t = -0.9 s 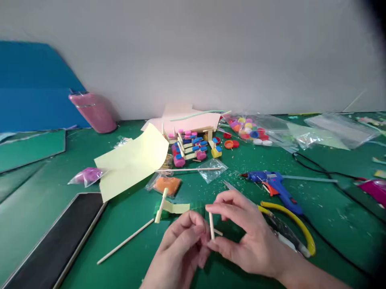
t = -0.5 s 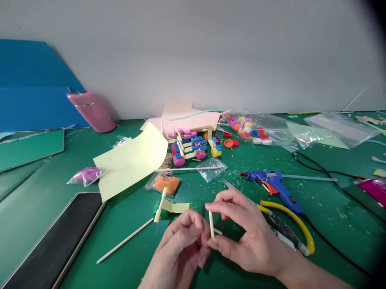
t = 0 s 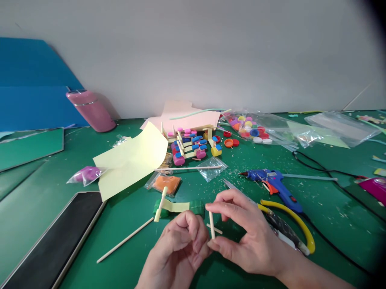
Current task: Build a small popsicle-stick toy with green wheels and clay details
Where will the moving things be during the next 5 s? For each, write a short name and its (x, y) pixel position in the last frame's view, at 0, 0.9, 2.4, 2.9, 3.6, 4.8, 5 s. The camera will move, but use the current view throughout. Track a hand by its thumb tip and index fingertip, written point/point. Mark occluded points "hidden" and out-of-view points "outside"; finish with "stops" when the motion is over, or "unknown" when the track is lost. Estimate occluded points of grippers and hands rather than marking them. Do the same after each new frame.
short wooden stick: (212, 225) (212, 223) (209, 222) (207, 219) (204, 217) (190, 213) (192, 214)
blue hot glue gun: (271, 181) (271, 181) (271, 181) (271, 181) (272, 179) (267, 197) (267, 203)
left hand: (195, 229)/(194, 238) (209, 223)/(209, 223) (211, 220)/(208, 230) (211, 218)/(207, 226) (205, 215)/(202, 227) (190, 211)/(187, 228) (193, 211)/(189, 226)
right hand: (213, 245)/(206, 209) (213, 243)/(206, 208) (214, 238)/(200, 209) (211, 244)/(202, 197) (287, 195)/(289, 187) (273, 228)/(261, 220) (275, 235)/(267, 238)

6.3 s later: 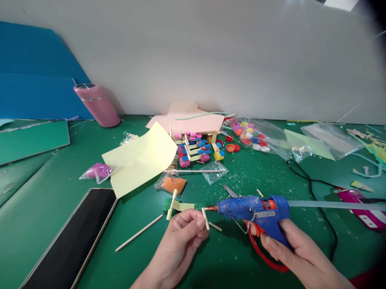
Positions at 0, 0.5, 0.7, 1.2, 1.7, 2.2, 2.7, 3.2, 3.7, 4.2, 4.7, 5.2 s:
blue hot glue gun: (261, 213) (261, 215) (261, 216) (261, 216) (262, 219) (264, 223) (265, 227) (267, 227) (263, 220) (260, 213) (271, 189) (254, 211)
right hand: (265, 238)/(252, 223) (265, 241)/(252, 226) (267, 241)/(252, 225) (267, 242)/(253, 230) (268, 244)/(253, 226) (270, 245)/(255, 231) (272, 252)/(259, 240) (274, 254)/(261, 242) (272, 243)/(260, 238) (265, 236)/(256, 230) (277, 210)/(266, 207) (265, 235)/(261, 238)

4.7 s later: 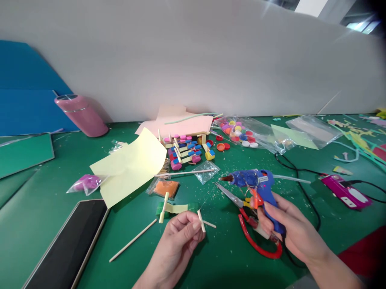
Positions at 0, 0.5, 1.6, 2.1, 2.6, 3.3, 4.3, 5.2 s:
short wooden stick: (201, 221) (201, 221) (199, 222) (198, 215) (200, 218) (207, 226) stops
blue hot glue gun: (258, 183) (244, 206) (267, 182) (265, 185) stops
left hand: (201, 220)/(199, 228) (201, 221)/(199, 226) (198, 221)/(196, 228) (198, 215)/(196, 223) (202, 218)/(199, 226) (209, 223)/(205, 235) stops
right hand: (263, 201)/(254, 201) (253, 227)/(250, 231) (275, 192)/(272, 189) (235, 214)/(231, 210) (219, 226)/(215, 233) (208, 227)/(212, 225) (207, 228)/(213, 232) (209, 230)/(214, 233)

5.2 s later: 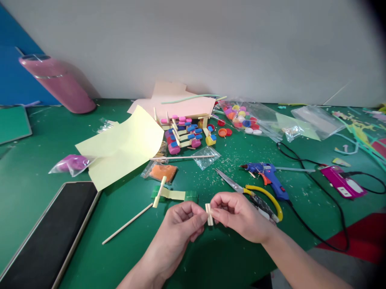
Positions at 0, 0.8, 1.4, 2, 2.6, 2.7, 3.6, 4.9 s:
right hand: (208, 216)/(214, 218) (209, 218)/(214, 221) (210, 215)/(215, 223) (210, 217)/(213, 221) (208, 238)/(205, 200) (208, 234)/(204, 201) (208, 231)/(204, 207) (208, 236)/(205, 191)

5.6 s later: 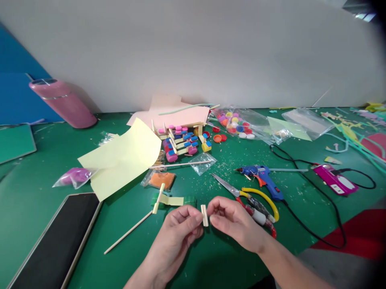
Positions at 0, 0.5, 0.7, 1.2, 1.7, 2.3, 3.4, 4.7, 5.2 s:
left hand: (205, 212)/(200, 224) (204, 214)/(200, 225) (204, 215)/(200, 225) (208, 216)/(202, 227) (207, 214)/(207, 223) (212, 218)/(206, 231) (209, 223)/(207, 229) (206, 220)/(201, 233) (206, 215)/(201, 229)
right hand: (209, 219)/(209, 220) (204, 230)/(209, 230) (209, 225)/(208, 229) (208, 210)/(209, 220) (208, 204)/(212, 214) (209, 205)/(204, 206) (204, 212)/(201, 224) (200, 213)/(211, 219) (227, 185)/(227, 193)

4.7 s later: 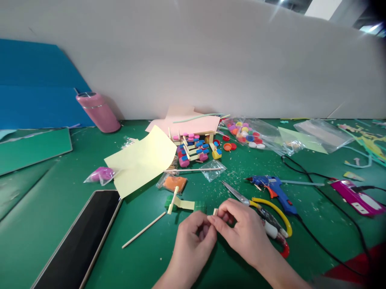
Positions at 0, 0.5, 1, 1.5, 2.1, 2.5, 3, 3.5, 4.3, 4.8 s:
short wooden stick: (214, 213) (212, 213) (211, 211) (214, 217) (208, 247) (168, 246) (181, 239) (192, 244) (201, 228) (202, 231)
short wooden stick: (217, 213) (215, 213) (214, 211) (216, 217) (211, 247) (171, 244) (184, 238) (195, 244) (204, 226) (205, 229)
stick toy with green wheels: (184, 204) (184, 204) (184, 204) (184, 204) (184, 204) (193, 206) (191, 219) (197, 221) (199, 210) (199, 210)
left hand: (217, 224)/(212, 237) (218, 219)/(213, 233) (217, 217)/(214, 230) (215, 214)/(217, 227) (214, 246)/(212, 266) (172, 242)/(172, 254) (187, 233)/(185, 246) (197, 239)/(196, 253) (200, 233)/(213, 233) (195, 231)/(204, 230)
right hand: (212, 217)/(222, 224) (238, 192)/(238, 200) (213, 229)/(209, 203) (215, 231)/(209, 208) (212, 218)/(205, 195) (206, 221)/(207, 213) (199, 247)/(208, 241) (200, 246)/(209, 242) (263, 224)/(258, 213) (277, 194)/(278, 185)

